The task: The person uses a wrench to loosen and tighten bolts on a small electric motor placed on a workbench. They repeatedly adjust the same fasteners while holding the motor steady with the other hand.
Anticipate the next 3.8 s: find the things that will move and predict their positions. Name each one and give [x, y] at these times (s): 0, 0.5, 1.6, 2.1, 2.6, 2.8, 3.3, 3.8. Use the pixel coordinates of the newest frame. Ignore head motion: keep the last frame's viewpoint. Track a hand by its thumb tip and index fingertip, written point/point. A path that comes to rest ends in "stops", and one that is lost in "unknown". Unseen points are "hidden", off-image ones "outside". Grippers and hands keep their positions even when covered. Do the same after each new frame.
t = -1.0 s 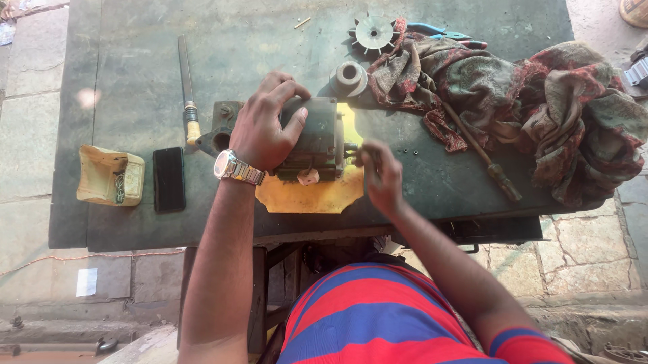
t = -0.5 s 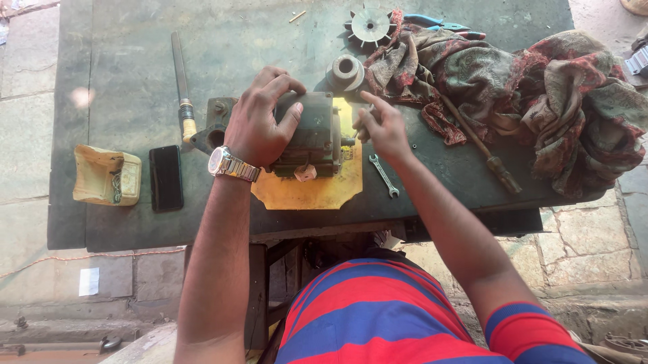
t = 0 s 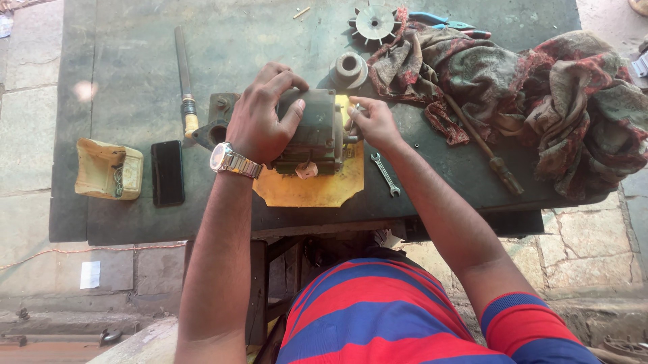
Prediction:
right hand: [349, 109]/[349, 97] [346, 112]/[343, 98] [363, 115]/[359, 104] [349, 111]/[343, 101] [346, 108]/[341, 102] [344, 111]/[338, 103] [357, 127]/[354, 121] [349, 178]/[345, 171]

